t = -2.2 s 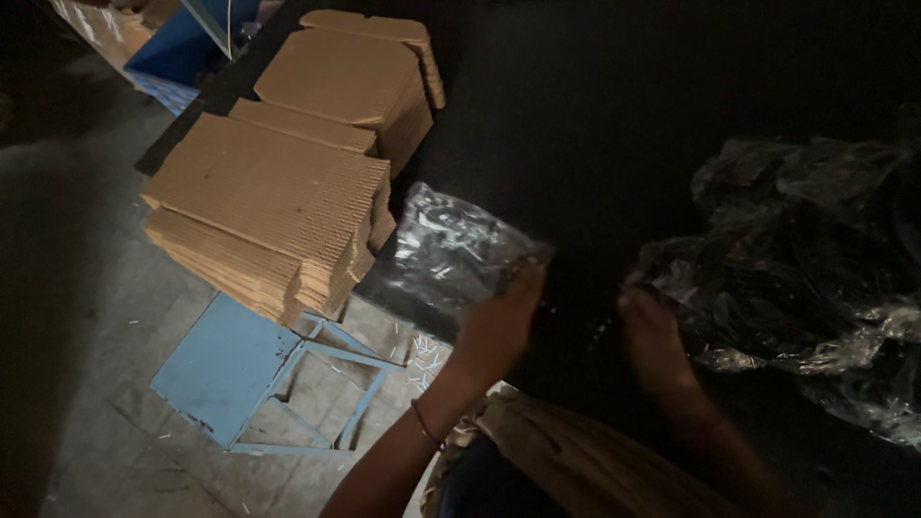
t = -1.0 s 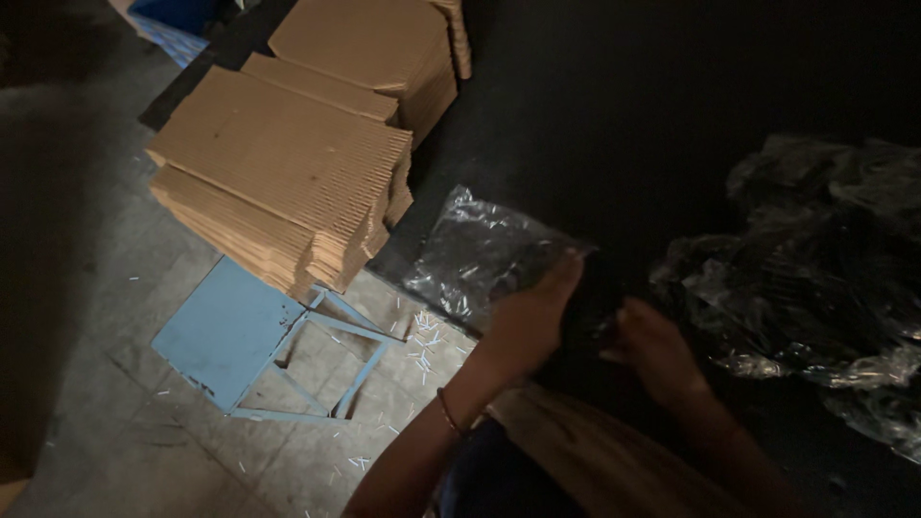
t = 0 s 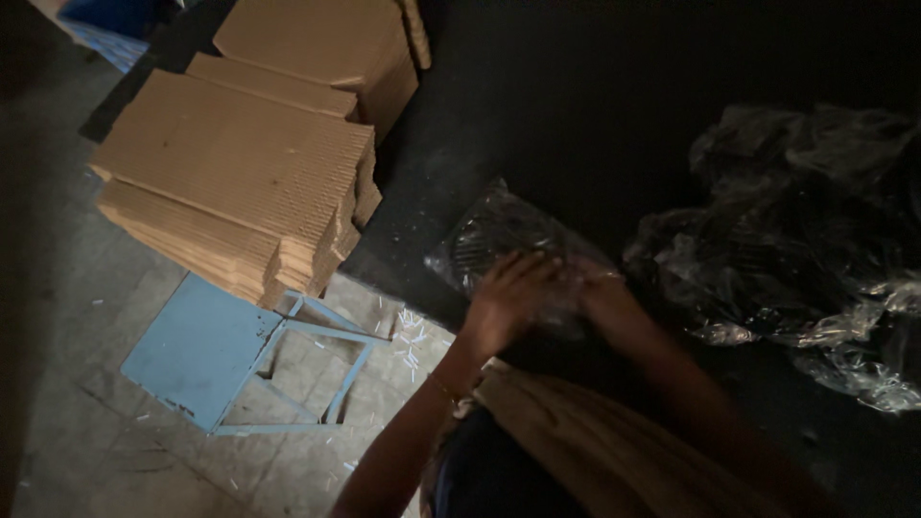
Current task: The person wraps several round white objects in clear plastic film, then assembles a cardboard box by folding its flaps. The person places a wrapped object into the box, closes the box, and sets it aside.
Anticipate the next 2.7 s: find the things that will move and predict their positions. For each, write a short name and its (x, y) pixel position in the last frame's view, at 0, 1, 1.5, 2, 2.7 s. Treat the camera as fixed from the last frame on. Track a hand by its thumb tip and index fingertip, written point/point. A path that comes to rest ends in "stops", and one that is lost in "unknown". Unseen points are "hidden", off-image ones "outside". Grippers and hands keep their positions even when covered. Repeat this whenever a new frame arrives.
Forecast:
clear plastic bag: (518, 259) (550, 304) (556, 318) (569, 329) (564, 333)
round white object with black ribbed back: (511, 259) (547, 330) (553, 336) (568, 343) (559, 343)
left hand: (544, 295)/(560, 271) (527, 263)/(530, 256) (524, 278)/(529, 259) (540, 303)/(555, 293) (514, 323)/(543, 295)
right hand: (565, 274)/(557, 272) (569, 295)/(555, 287) (556, 299)/(544, 296) (547, 293)/(539, 295) (547, 288)/(534, 290)

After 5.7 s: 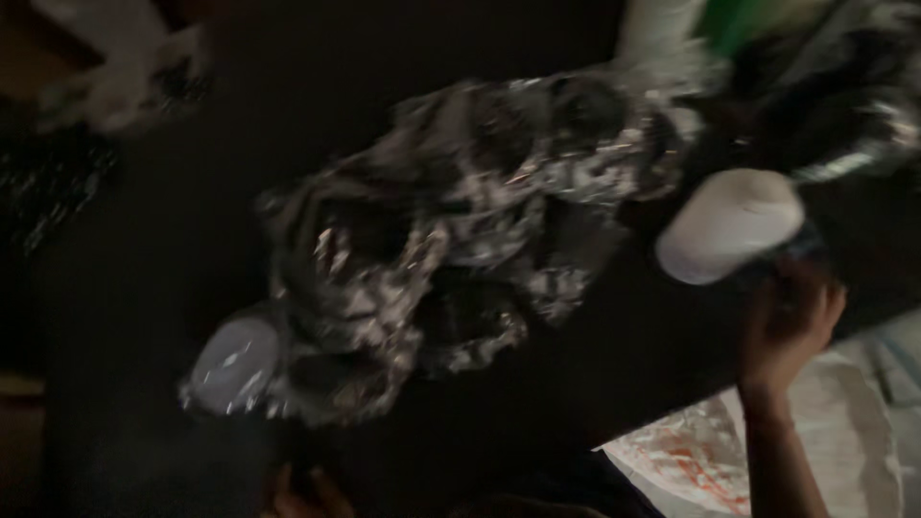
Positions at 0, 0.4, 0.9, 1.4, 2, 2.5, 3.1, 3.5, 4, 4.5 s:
stack of flat cardboard blanks: outside outside outside outside outside outside (82, 511) outside outside outside
brown and white folding cardboard box: outside outside outside outside outside outside (62, 494) outside outside outside
left hand: (312, 473)/(286, 473) (334, 453)/(316, 448) (328, 453)/(298, 448) outside outside outside outside outside outside outside
right hand: (764, 298)/(771, 284) (520, 437)/(509, 431) (470, 386)/(466, 381) outside/(322, 507) outside/(69, 507) (32, 516)/(38, 493) (138, 439)/(141, 412) (99, 512)/(132, 462) outside/(189, 466) outside/(84, 514)

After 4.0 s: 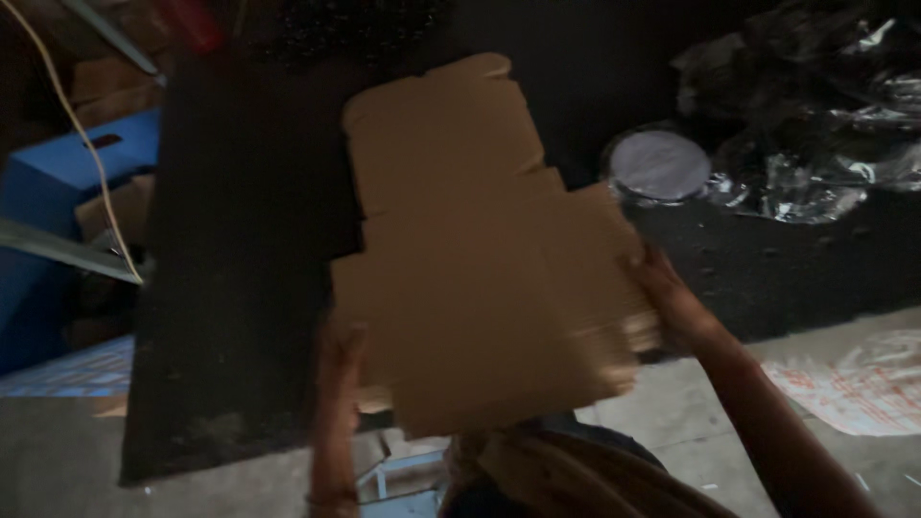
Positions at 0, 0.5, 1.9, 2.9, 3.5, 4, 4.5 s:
stack of flat cardboard blanks: (482, 281) (469, 268) (485, 262) stops
brown and white folding cardboard box: (472, 256) (462, 248) (478, 229) (473, 243) (477, 242) (476, 235) (483, 242)
left hand: (362, 327)/(338, 307) (363, 301)/(333, 282) (446, 322)/(426, 308) (383, 244)/(381, 231) (398, 251)/(397, 230) (415, 236)/(396, 211) (459, 242)/(455, 226)
right hand: (628, 262)/(624, 241) (627, 269)/(621, 230) (568, 300)/(580, 263) (574, 223)/(564, 193) (541, 233)/(561, 204) (533, 232)/(569, 174) (512, 242)/(511, 199)

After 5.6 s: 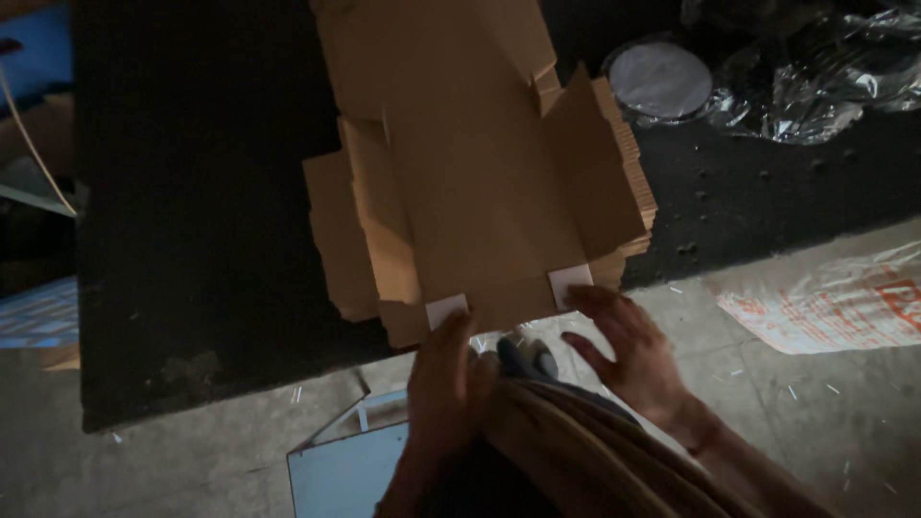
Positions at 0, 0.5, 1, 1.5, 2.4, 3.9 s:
left hand: (480, 358)/(464, 313) (435, 351)/(418, 297) (349, 144)/(365, 154) (379, 176)/(364, 145) (445, 177)/(397, 154) (438, 181)/(382, 152)
right hand: (575, 335)/(575, 299) (572, 308)/(536, 295) (568, 283)/(546, 274) (557, 283)/(534, 276) (545, 288)/(527, 285) (523, 287)/(514, 283)

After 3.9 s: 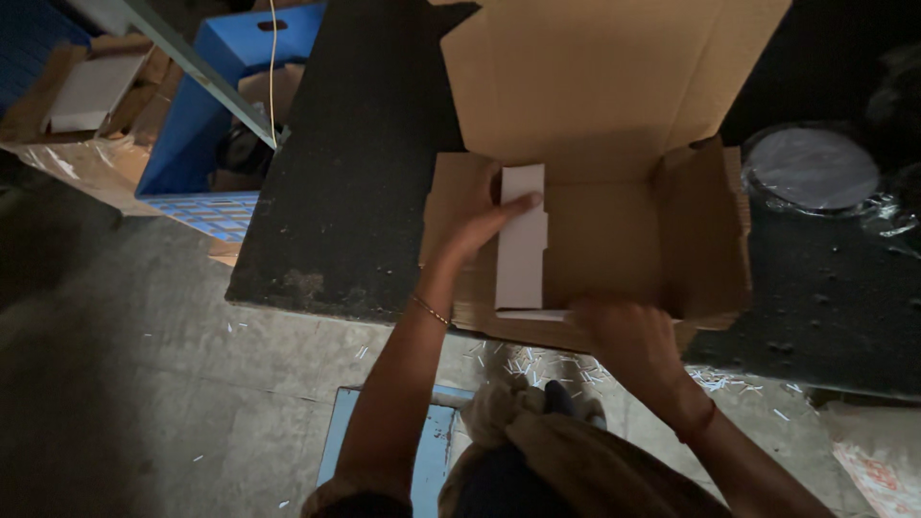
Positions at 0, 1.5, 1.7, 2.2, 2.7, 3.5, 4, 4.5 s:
left hand: (538, 200)/(502, 163) (532, 224)/(495, 189) (532, 217)/(496, 193) (506, 210)/(499, 205) (492, 234)/(485, 207) (608, 291)/(582, 193) (676, 316)/(670, 190) (679, 304)/(668, 177)
right hand: (583, 320)/(577, 315) (541, 162)/(518, 191) (540, 161)/(511, 192) (555, 325)/(552, 300) (569, 334)/(550, 322) (678, 303)/(669, 287) (739, 236)/(717, 241) (698, 231)/(677, 240)

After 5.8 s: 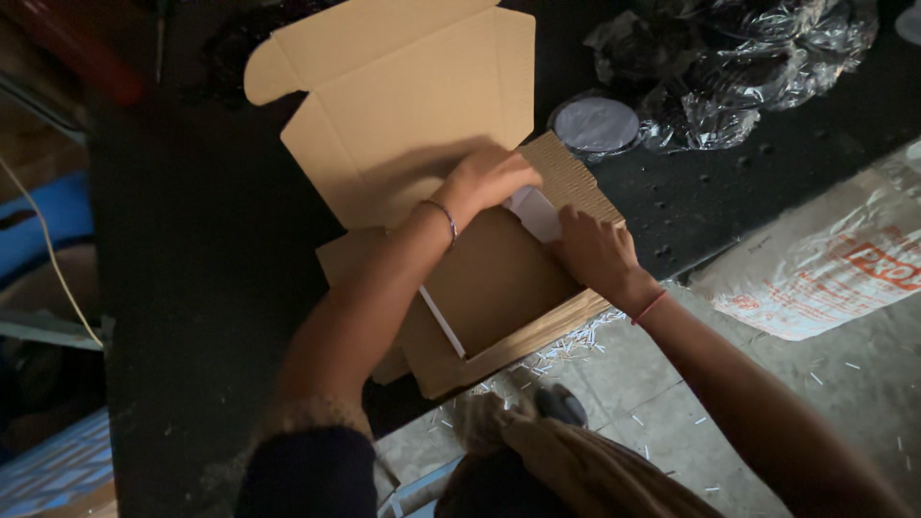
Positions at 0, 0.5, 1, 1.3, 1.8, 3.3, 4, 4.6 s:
brown and white folding cardboard box: (449, 201) (450, 202) (452, 203) (454, 203) (460, 180) (479, 186) (469, 192) (474, 195)
left hand: (518, 182)/(530, 185) (528, 178)/(530, 186) (526, 195)/(539, 190) (537, 204)/(556, 201) (541, 179)/(567, 174) (433, 220)/(391, 199) (429, 201)/(421, 193) (423, 243)/(401, 234)
right hand: (549, 244)/(571, 225) (549, 245)/(573, 228) (572, 235)/(574, 229) (567, 229)/(572, 224) (587, 235)/(592, 223) (547, 164)/(555, 162) (532, 182)/(520, 129) (535, 171)/(521, 125)

